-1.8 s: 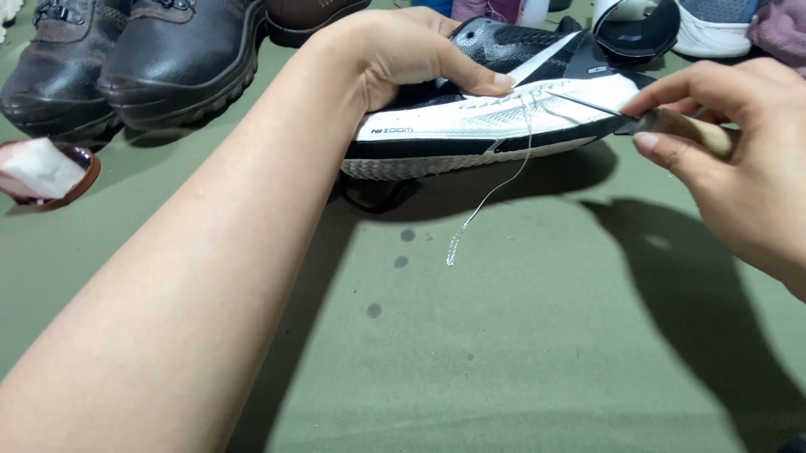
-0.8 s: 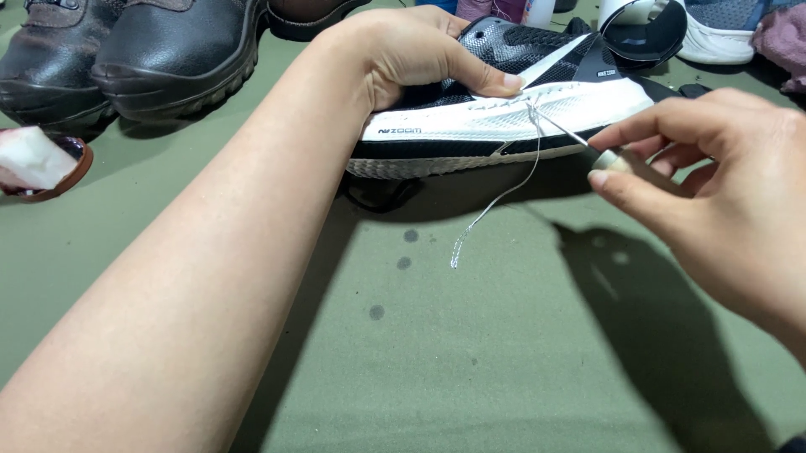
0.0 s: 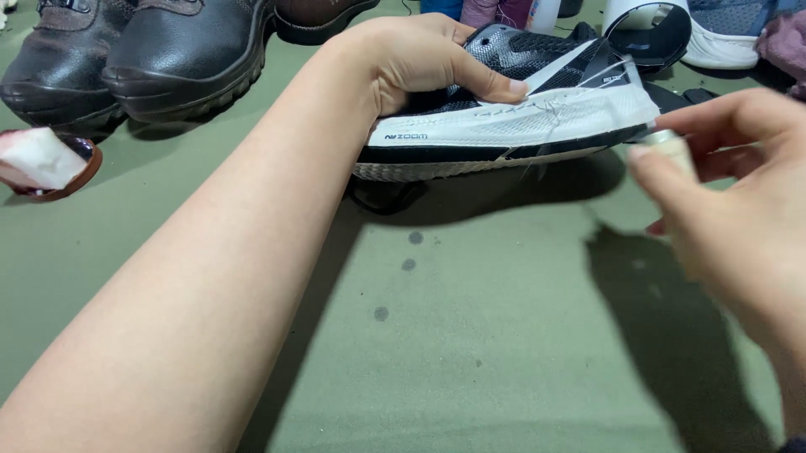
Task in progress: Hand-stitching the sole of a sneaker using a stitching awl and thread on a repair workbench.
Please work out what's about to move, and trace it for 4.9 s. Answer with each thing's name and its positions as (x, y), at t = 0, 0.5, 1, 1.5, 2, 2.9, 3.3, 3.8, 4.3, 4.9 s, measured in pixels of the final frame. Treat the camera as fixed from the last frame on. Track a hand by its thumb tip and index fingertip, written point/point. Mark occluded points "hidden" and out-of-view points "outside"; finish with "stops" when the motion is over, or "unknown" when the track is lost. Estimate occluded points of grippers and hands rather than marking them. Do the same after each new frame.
black and white Nike sneaker: (508, 109) (494, 104) (499, 156) (493, 159) (498, 158) (508, 167) (508, 169) (509, 172) (515, 184) (506, 177)
wooden-handled stitching awl: (661, 148) (763, 228) hidden hidden hidden (720, 204) (720, 204) (720, 204) (720, 204) hidden
white stitching thread: (542, 157) (544, 159) (581, 117) (564, 137) (550, 64) (536, 66) hidden hidden hidden hidden
left hand: (524, 97)/(520, 89) (527, 49)/(497, 33) (494, 55)/(501, 73) (412, 72)/(461, 66) (463, 121)/(456, 79) (498, 114)/(504, 94) (493, 89)/(501, 94) (479, 107)/(488, 107) (410, 146)/(418, 143) (461, 113)/(471, 108)
right hand: (632, 150)/(657, 129) (741, 234)/(755, 214) (591, 69)/(582, 73) (561, 65)/(567, 100) (554, 42)/(567, 51) (516, 48)/(540, 63) (515, 47)/(541, 63) (517, 48)/(540, 66) (517, 49)/(539, 65) (511, 56)/(533, 66)

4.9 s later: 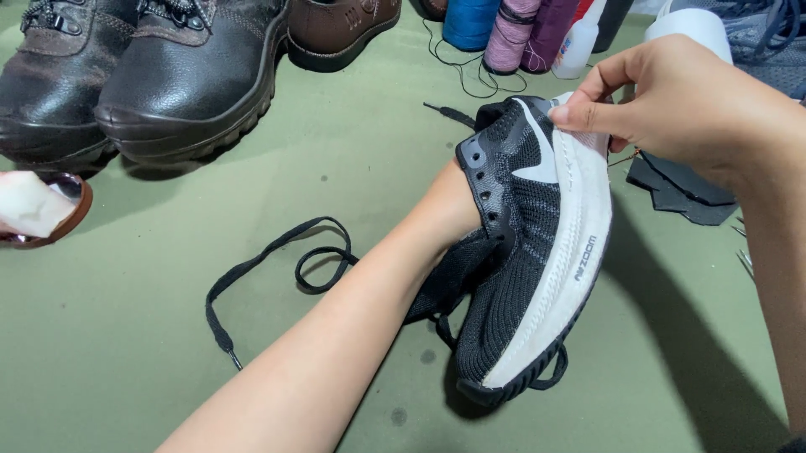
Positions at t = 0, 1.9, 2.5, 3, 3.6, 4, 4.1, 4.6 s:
black and white Nike sneaker: (531, 242) (452, 149) (477, 162) (521, 138) (517, 137) (515, 145) stops
wooden-handled stitching awl: hidden (790, 324) (733, 308) (783, 216) (739, 187) (703, 185) (698, 186) (691, 186)
white stitching thread: hidden (546, 237) (548, 247) (572, 220) (551, 230) stops
left hand: (485, 165)/(495, 159) (443, 155)/(451, 138) (496, 221)/(483, 164) (547, 111)/(539, 78) (541, 120)/(530, 27) (559, 125)/(547, 91) stops
right hand: (548, 119)/(572, 132) (730, 335)/(758, 296) (705, 311)/(690, 277) (785, 230)/(754, 182) (708, 199)/(697, 173) (677, 209)/(668, 179) stops

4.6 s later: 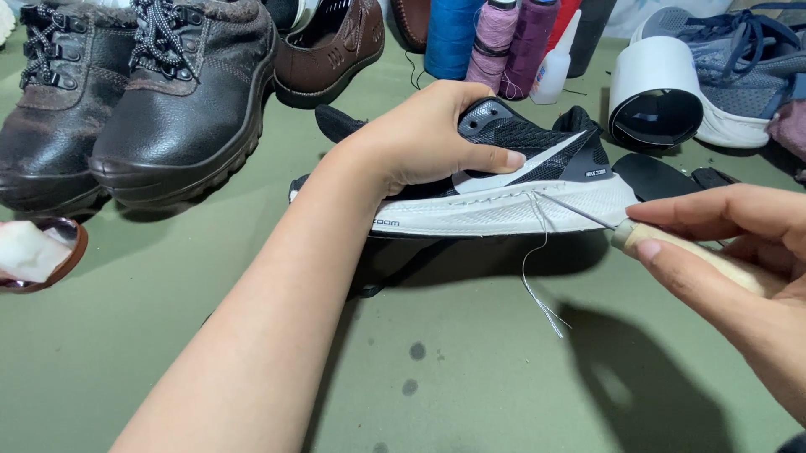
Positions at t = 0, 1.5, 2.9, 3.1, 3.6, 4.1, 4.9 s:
black and white Nike sneaker: (485, 181) (476, 198) (499, 250) (497, 249) (492, 243) (477, 231) (482, 195)
wooden-handled stitching awl: (633, 235) (615, 227) (578, 326) (576, 328) (567, 334) (563, 313) (559, 296)
white stitching thread: (528, 258) (527, 267) (541, 207) (548, 214) (554, 213) (532, 198) (530, 177)
left hand: (523, 163)/(516, 127) (527, 176)/(512, 103) (508, 258)/(518, 241) (508, 255)/(530, 254) (503, 251)/(493, 289) (534, 312)/(515, 277) (512, 233)/(521, 248)
right hand: (640, 244)/(631, 214) (567, 217)/(590, 227) (580, 343)/(560, 312) (579, 344)/(560, 313) (547, 343)/(537, 313) (547, 314)/(532, 286) (548, 310)/(551, 264)

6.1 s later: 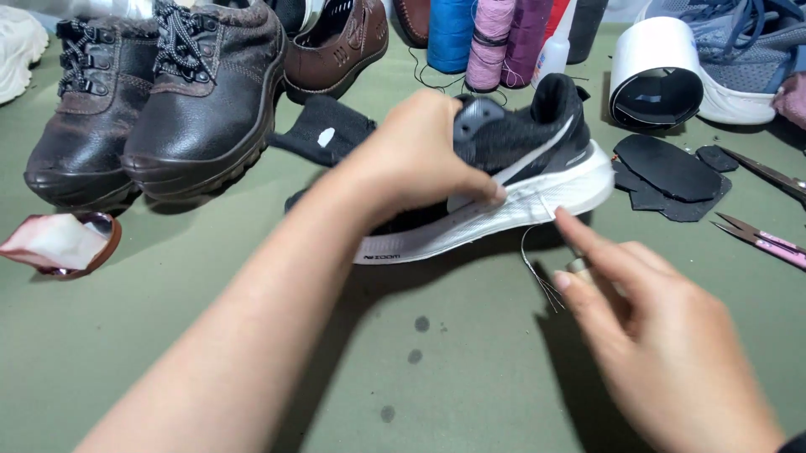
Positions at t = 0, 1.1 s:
wooden-handled stitching awl: (579, 269) (635, 219)
right hand: (568, 279)/(557, 214) (618, 240)/(616, 204)

